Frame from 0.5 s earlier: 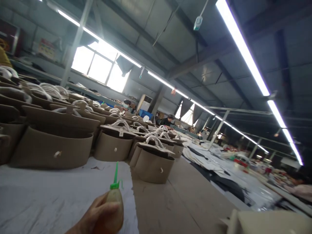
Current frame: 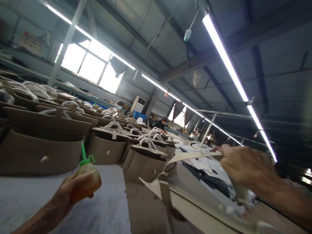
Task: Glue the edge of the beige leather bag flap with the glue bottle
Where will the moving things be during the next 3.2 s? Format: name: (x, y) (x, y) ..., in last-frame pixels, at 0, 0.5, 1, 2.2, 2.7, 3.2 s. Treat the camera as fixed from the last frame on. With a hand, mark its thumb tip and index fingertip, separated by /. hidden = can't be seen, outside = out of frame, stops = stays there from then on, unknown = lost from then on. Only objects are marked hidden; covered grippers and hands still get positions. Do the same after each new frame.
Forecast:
glue bottle with green nozzle: (86, 179) (76, 170) (98, 191) (168, 217) stops
unfinished beige leather bag with gold clasp: (200, 192) (110, 218) (115, 206) (95, 229) (95, 231) (95, 227)
left hand: (93, 172)/(95, 174) (83, 164)/(87, 162) (107, 193)/(105, 180) (71, 209)/(70, 213) (99, 202)/(87, 199) (100, 199)/(91, 193)
right hand: (217, 149)/(225, 154) (98, 221)/(103, 217) (111, 203)/(115, 188) (172, 210)/(169, 209) (175, 213)/(167, 207) (174, 214)/(167, 207)

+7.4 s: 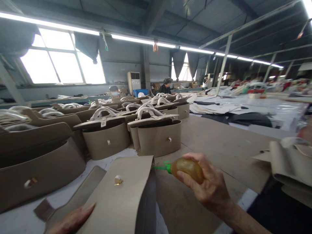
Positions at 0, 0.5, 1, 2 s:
glue bottle with green nozzle: (187, 170) (188, 179) (187, 174) (198, 208)
right hand: (181, 168)/(184, 159) (183, 177)/(185, 167) (181, 171)/(185, 162) (192, 199)/(193, 188)

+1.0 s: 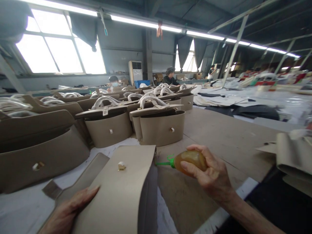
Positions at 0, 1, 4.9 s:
glue bottle with green nozzle: (190, 162) (201, 193) (229, 233)
unfinished beige leather bag with gold clasp: hidden (114, 203) (105, 195)
right hand: (185, 160)/(188, 151) (196, 185)/(196, 174) (217, 219)/(216, 199)

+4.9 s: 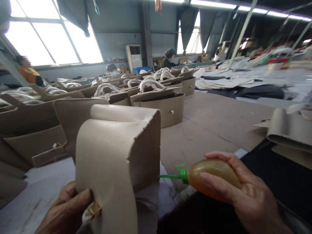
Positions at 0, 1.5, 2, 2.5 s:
glue bottle with green nozzle: (213, 179) (219, 206) (221, 207) hidden
left hand: (94, 190)/(95, 185) (98, 190)/(94, 188) stops
right hand: (204, 169)/(206, 160) (208, 191)/(210, 180) (208, 193)/(210, 180) unknown

